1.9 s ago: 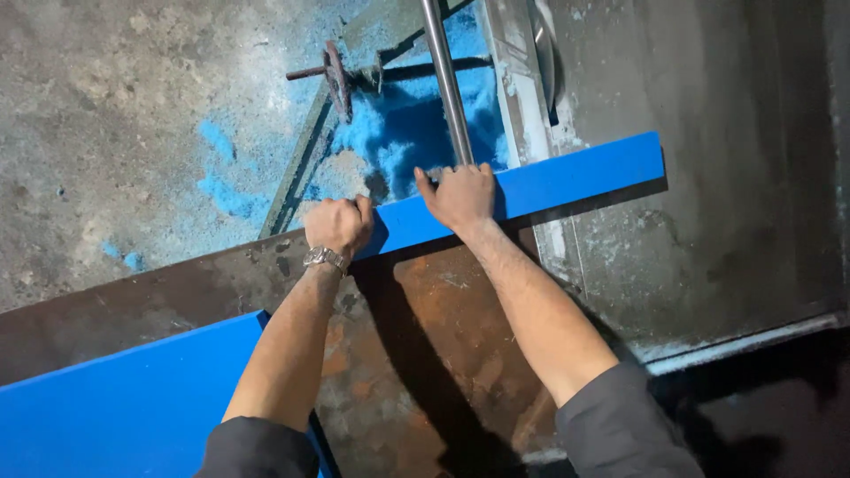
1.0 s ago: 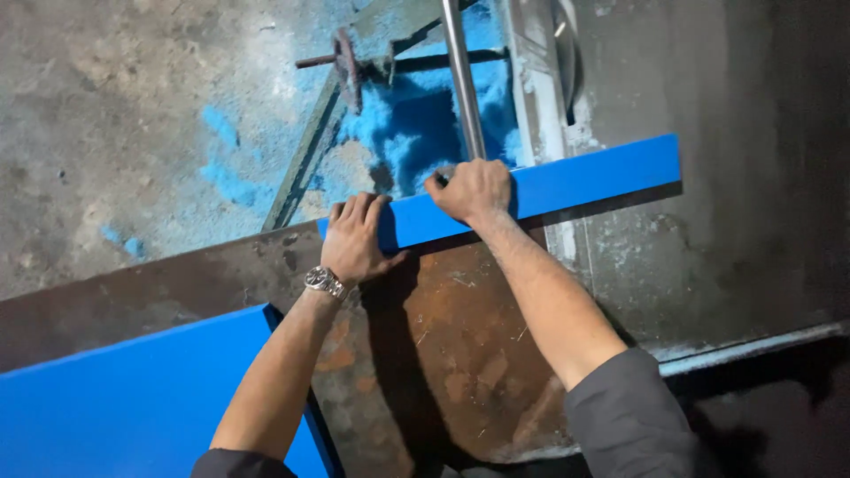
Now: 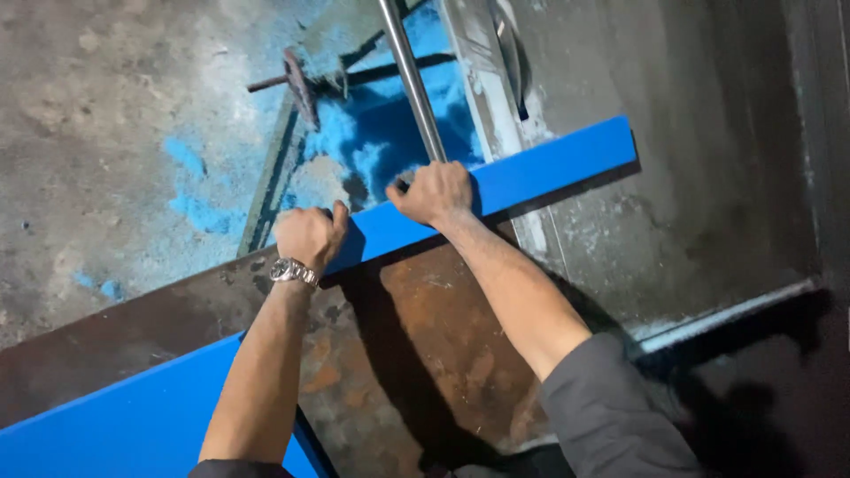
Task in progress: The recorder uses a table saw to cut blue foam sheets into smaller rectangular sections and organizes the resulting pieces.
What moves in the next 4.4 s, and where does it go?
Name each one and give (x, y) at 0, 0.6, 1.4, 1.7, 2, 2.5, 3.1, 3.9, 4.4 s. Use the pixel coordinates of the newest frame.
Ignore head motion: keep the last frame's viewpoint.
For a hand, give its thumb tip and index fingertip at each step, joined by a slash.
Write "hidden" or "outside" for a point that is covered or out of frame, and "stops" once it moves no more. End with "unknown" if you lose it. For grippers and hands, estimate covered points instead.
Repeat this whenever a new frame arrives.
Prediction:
long blue foam strip: (465, 195) (466, 191) (463, 180) (464, 175) (466, 171) (470, 165) (473, 159) (477, 151) (454, 155)
rusty metal sliding saw table: (299, 378) (298, 366) (294, 357) (292, 351) (292, 347) (291, 342) (288, 333) (286, 322) (281, 318)
left hand: (338, 213)/(333, 216) (341, 199)/(324, 223) (336, 190)/(324, 210) (335, 187)/(322, 209) (336, 183)/(323, 208) (337, 177)/(325, 201) (340, 169)/(324, 200) (344, 155)/(326, 178) (344, 148)/(326, 169)
right hand: (391, 190)/(428, 200) (394, 177)/(423, 189) (387, 170)/(425, 185) (384, 170)/(423, 184) (385, 166)/(426, 181) (389, 158)/(426, 173) (391, 149)/(429, 166) (398, 138)/(435, 157) (396, 134)/(436, 153)

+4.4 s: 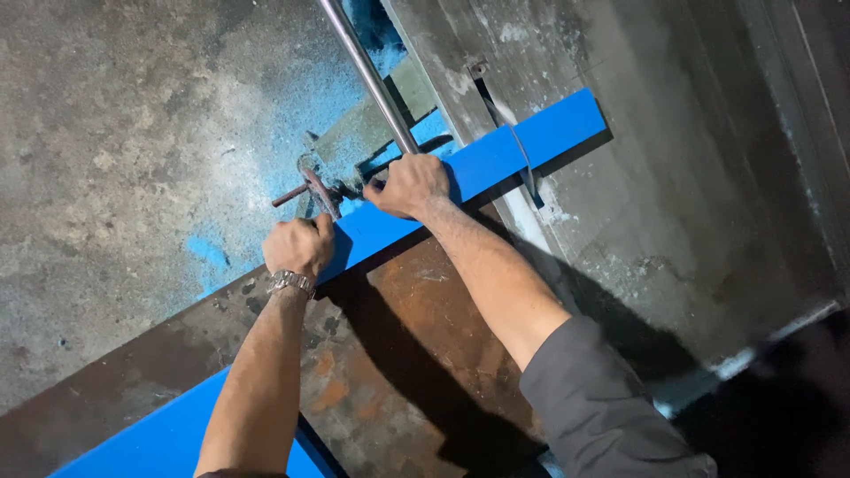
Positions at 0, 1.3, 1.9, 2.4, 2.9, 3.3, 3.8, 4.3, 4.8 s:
long blue foam strip: (425, 194) (378, 162) (371, 146) (375, 148) (368, 156) (357, 165) (430, 362) (439, 433) (463, 422)
small blue foam block: (559, 127) (559, 127) (559, 127) (587, 188) (756, 123) (705, 114) stops
rusty metal sliding saw table: (297, 388) (293, 338) (313, 313) (313, 313) (313, 313) (313, 313) (276, 367) (281, 363) (300, 382)
left hand: (323, 214)/(313, 237) (334, 241)/(290, 192) (335, 232)/(284, 179) (338, 233)/(291, 180) (328, 242)/(285, 187) (327, 251)/(274, 214) (396, 438)/(356, 400) outside/(370, 470) outside/(390, 446)
right hand: (366, 189)/(407, 197) (522, 443)/(528, 429) (684, 193)/(741, 158) (652, 183)/(708, 120) (784, 144)/(797, 148) (770, 323)/(780, 334) (489, 399)/(487, 392) (475, 388)/(473, 382) (480, 423)/(482, 411)

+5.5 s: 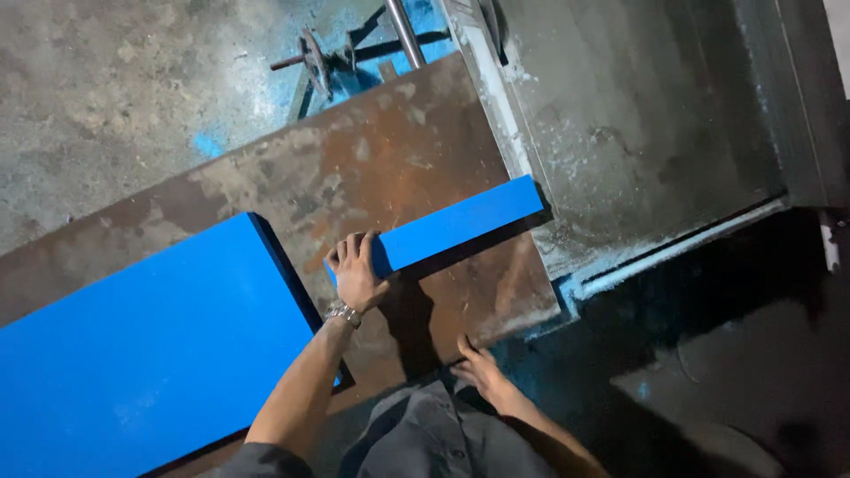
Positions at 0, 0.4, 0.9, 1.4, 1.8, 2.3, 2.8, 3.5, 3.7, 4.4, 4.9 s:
long blue foam strip: (437, 230) (438, 196) (447, 181) (456, 166) (460, 165) stops
rusty metal sliding saw table: (286, 272) (305, 334) (292, 349) stops
left hand: (394, 276)/(375, 231) (394, 248)/(373, 200) (399, 232)/(380, 183) (410, 221)/(383, 170) (405, 221)/(376, 172) (405, 221)/(378, 179) (405, 220)/(374, 182) (393, 219)/(368, 180) stops
right hand: (463, 339)/(464, 341) (477, 418)/(475, 416) (443, 412)/(454, 409) (410, 324)/(412, 308) (423, 326)/(419, 305) (403, 290)/(411, 278) (389, 260)/(398, 256) (399, 269)/(407, 266) stops

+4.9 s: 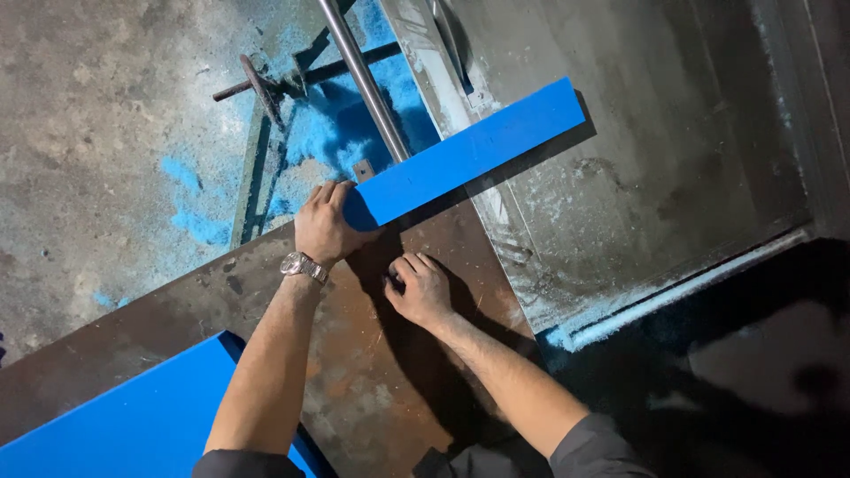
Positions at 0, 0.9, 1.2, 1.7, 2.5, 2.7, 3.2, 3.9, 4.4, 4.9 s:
long blue foam strip: (450, 159) (451, 157) (450, 156) (443, 155) (437, 150) (436, 150) (438, 145) (438, 142) (435, 136) (437, 132)
rusty metal sliding saw table: (279, 376) (279, 376) (279, 376) (279, 376) (279, 376) (279, 376) (279, 376) (274, 366) (275, 358) (275, 354)
left hand: (378, 229)/(351, 183) (381, 224)/(352, 181) (381, 225)/(350, 181) (370, 221)/(344, 181) (346, 222)/(332, 185) (361, 210)/(326, 187) (334, 163)/(335, 189) (334, 159)/(334, 186) (330, 154)/(329, 180) (332, 152)/(329, 174)
right hand: (389, 283)/(398, 276) (388, 278)/(400, 275) (388, 277)/(399, 273) (377, 243)/(386, 240) (342, 161)/(379, 170) (345, 161)/(379, 168) (343, 160)/(378, 167) (342, 155)/(373, 164) (339, 146)/(371, 161) (339, 142)/(370, 156)

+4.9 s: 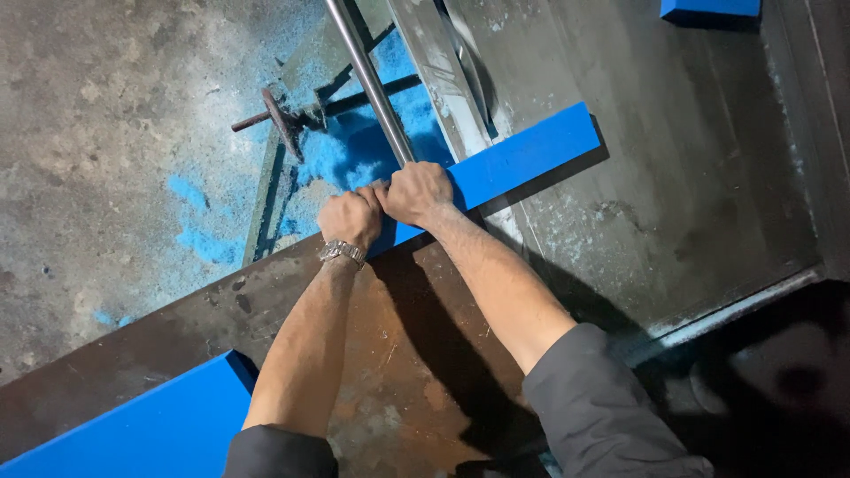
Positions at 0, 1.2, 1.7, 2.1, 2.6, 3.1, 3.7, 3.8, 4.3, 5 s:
long blue foam strip: (471, 179) (472, 167) (474, 160) (475, 155) (476, 149) (477, 146) (445, 151) (444, 147) (425, 120) (423, 112)
small blue foam block: hidden hidden hidden hidden hidden hidden (596, 164) (596, 164) (596, 164) (611, 234)
rusty metal sliding saw table: (292, 385) (290, 376) (290, 368) (289, 361) (285, 352) (283, 346) (274, 335) (268, 334) (255, 324) (276, 340)
left hand: (368, 190)/(362, 209) (369, 176)/(363, 195) (365, 164)/(359, 191) (371, 160)/(363, 182) (371, 152)/(363, 175) (370, 145)/(361, 171) (372, 128)/(362, 154) (371, 123)/(359, 148) (353, 98)/(340, 121) (342, 96)/(326, 117)
right hand: (377, 183)/(404, 197) (373, 173)/(402, 180) (376, 166)/(405, 175) (376, 159)/(406, 168) (377, 154)/(408, 162) (380, 148)/(409, 158) (383, 131)/(411, 138) (384, 129)/(412, 135) (526, 182)/(542, 168) (649, 262)/(639, 194)

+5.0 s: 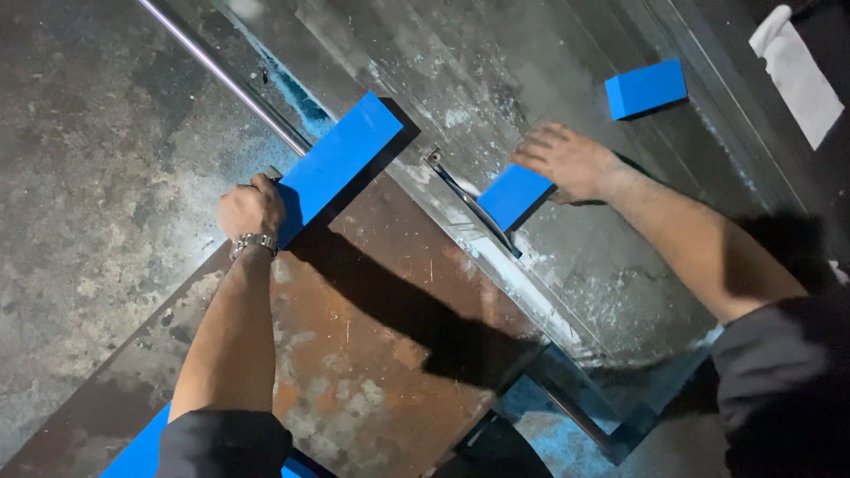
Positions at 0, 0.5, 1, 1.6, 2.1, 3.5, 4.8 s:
long blue foam strip: (329, 167) (346, 174) (328, 216) (349, 385) (387, 412) (484, 350) (429, 293)
small blue foam block: (514, 194) (574, 181) stops
rusty metal sliding saw table: (259, 405) (259, 405) (259, 405) (250, 443) (271, 453) outside hidden
left hand: (255, 178)/(252, 201) (277, 183)/(277, 190) (328, 275)/(281, 253) (364, 447)/(315, 436) (394, 473)/(349, 455) (452, 398)/(423, 365) (403, 343)/(370, 311)
right hand: (560, 204)/(513, 151) (692, 213)/(709, 164) (576, 430)/(581, 412) (459, 408)/(463, 392) (472, 428)/(470, 415) outside unknown

